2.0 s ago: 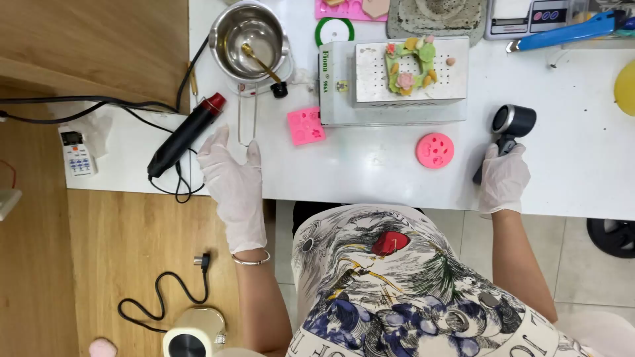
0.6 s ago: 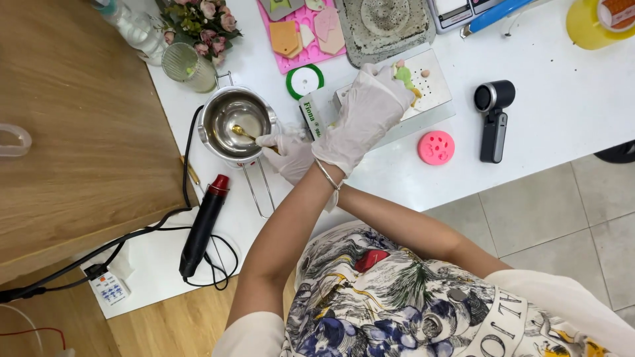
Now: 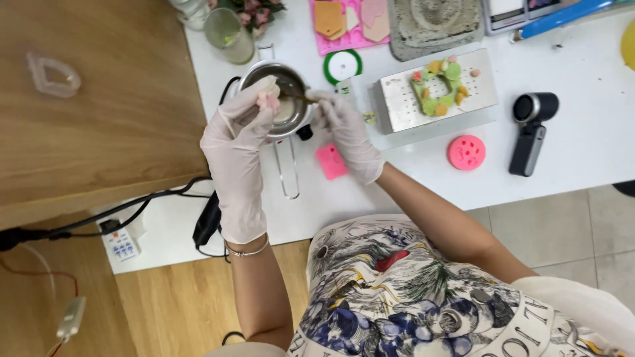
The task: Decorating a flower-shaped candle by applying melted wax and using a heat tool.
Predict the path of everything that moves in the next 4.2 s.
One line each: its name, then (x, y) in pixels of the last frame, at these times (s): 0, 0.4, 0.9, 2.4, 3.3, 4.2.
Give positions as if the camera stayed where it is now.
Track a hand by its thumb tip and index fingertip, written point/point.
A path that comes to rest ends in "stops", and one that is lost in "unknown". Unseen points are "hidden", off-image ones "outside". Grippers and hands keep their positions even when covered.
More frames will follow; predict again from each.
pink wax flower: (268, 101) (238, 145) (236, 147) (245, 120) (215, 128) (237, 115)
long gold spoon: (301, 97) (272, 97) (246, 97) (210, 123) (265, 107) (199, 108)
left hand: (274, 106)/(264, 84) (240, 144)/(242, 127) (242, 148)/(246, 133) (262, 117)/(265, 95) (230, 131)/(225, 113) (257, 114)/(256, 91)
right hand: (323, 102)/(310, 97) (328, 82)/(322, 82) (323, 63)/(312, 66) (366, 59)/(349, 79) (332, 56)/(325, 72) (359, 20)/(354, 59)

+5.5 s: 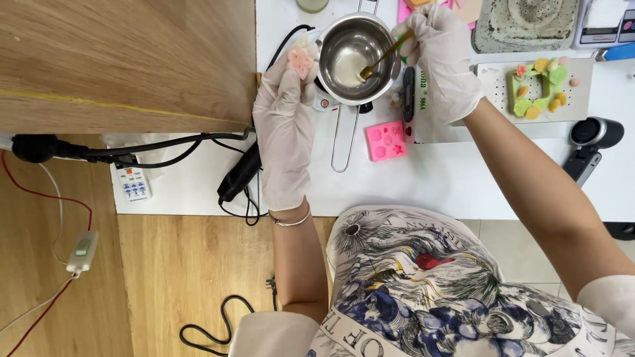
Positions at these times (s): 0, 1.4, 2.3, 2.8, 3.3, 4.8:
pink wax flower: (300, 61) (374, 48) (359, 45) (329, 48) (329, 42) (354, 52)
long gold spoon: (387, 54) (456, 10) (459, 3) (391, 46) (418, 11) (397, 41)
left hand: (291, 72)/(294, 48) (361, 60)/(365, 30) (352, 56)/(355, 32) (317, 63)/(318, 39) (315, 59)/(316, 36) (342, 65)/(346, 39)
right hand: (417, 11)/(405, 27) outside/(544, 29) (581, 7)/(525, 19) (419, 15)/(405, 30) outside (428, 17)/(410, 31)

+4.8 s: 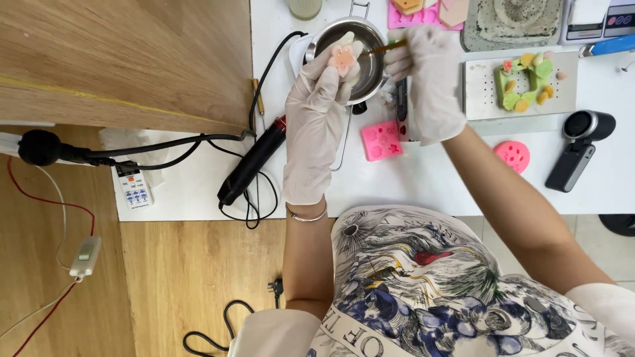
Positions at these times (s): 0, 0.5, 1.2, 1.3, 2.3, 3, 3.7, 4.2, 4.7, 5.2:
pink wax flower: (342, 60) (379, 77) (461, 121) (467, 124) (476, 120) (477, 116) (483, 110) (491, 68) (485, 51) (481, 45)
long gold spoon: (383, 49) (324, 48) stops
left hand: (330, 72)/(334, 46) (366, 86)/(371, 63) (442, 123)/(453, 111) (446, 127)/(457, 116) (460, 135)/(460, 117) (463, 134)/(458, 111) (444, 131)/(439, 108) (409, 121)/(396, 102) (402, 119)/(392, 103) (408, 117)/(399, 101)
right hand: (414, 25)/(397, 37) (414, 70)/(419, 50) (455, 135)/(458, 98) (456, 136)/(459, 104) (461, 124)/(463, 101) (468, 122)/(476, 103) (477, 111)/(482, 97) (485, 69)/(488, 56) (479, 54)/(477, 48) (475, 54)/(472, 39)

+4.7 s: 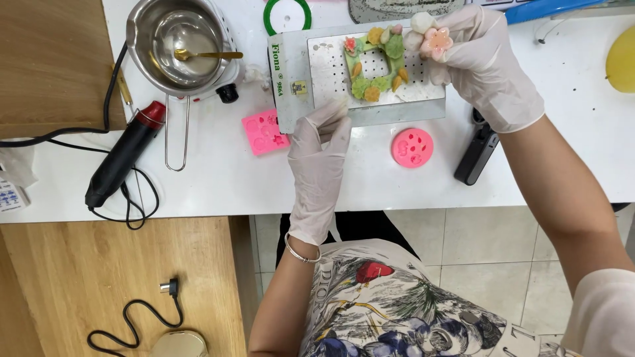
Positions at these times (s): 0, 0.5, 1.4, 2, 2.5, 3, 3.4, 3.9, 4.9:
pink wax flower: (437, 43) (430, 38) (458, 79) (471, 154) (463, 168) (428, 67) (421, 56) (405, 78) (373, 118)
left hand: (347, 124)/(335, 106) (352, 123)/(342, 105) (345, 137)/(333, 114) (356, 156)/(350, 136) (354, 156)/(350, 136) (357, 139)/(343, 112) (372, 119)/(344, 88) (405, 113)/(376, 78) (367, 143)/(358, 107)
right hand: (430, 46)/(429, 38) (424, 50)/(421, 29) (445, 93)/(438, 66) (452, 158)/(448, 142) (450, 168)/(447, 166) (430, 73)/(437, 50) (416, 64)/(418, 47) (396, 92)/(407, 65) (377, 129)/(380, 97)

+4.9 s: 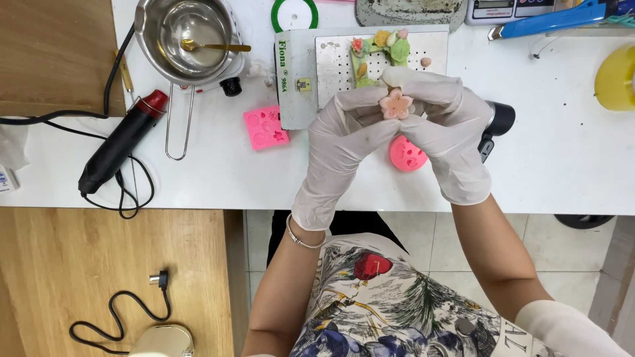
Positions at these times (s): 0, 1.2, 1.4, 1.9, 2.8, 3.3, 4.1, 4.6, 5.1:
pink wax flower: (396, 104) (367, 87) (363, 86) (359, 86) (372, 86) (374, 86) (419, 104) (429, 107) (428, 102)
left hand: (391, 127)/(384, 92) (367, 103)/(357, 74) (363, 103)/(354, 75) (354, 99)/(350, 72) (366, 100)/(366, 72) (369, 101)/(367, 72) (408, 118)/(409, 90) (417, 124)/(421, 93) (420, 118)/(426, 92)
right hand: (398, 116)/(402, 86) (519, 145)/(533, 138) (478, 161)/(513, 159) (473, 159)/(491, 156) (494, 156)/(519, 146) (495, 155)/(519, 146) (444, 100)/(412, 101) (453, 101)/(419, 101) (453, 98)/(428, 98)

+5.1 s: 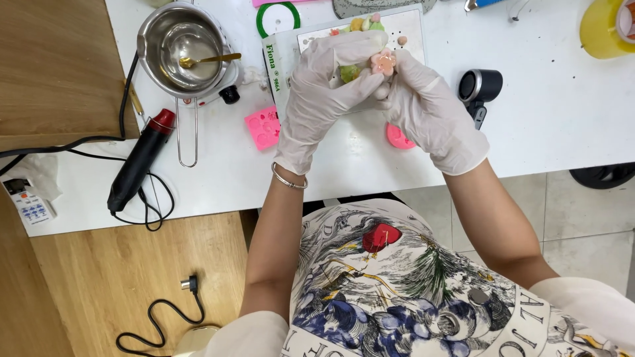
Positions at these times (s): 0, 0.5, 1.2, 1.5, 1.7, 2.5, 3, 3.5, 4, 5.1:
pink wax flower: (383, 62) (344, 51) (347, 48) (344, 47) (344, 44) (338, 38) (337, 36) (343, 36) (344, 33) hidden
left hand: (376, 78)/(375, 51) (344, 61)/(336, 42) (346, 58)/(344, 34) (339, 56)/(341, 37) (338, 53)/(336, 36) (339, 52)/(331, 35) (334, 47)/(327, 31) (342, 51)/(336, 25) (343, 47)/(337, 20) (378, 47)/(379, 40)
right hand: (408, 55)/(384, 59) (487, 43)/(448, 56) (455, 73)/(427, 76) (471, 77)/(448, 82) (472, 84)/(450, 87) (454, 88)/(444, 95) (460, 76)/(454, 80) (486, 87)/(478, 88) (488, 95)/(482, 95) (499, 99)/(492, 98)

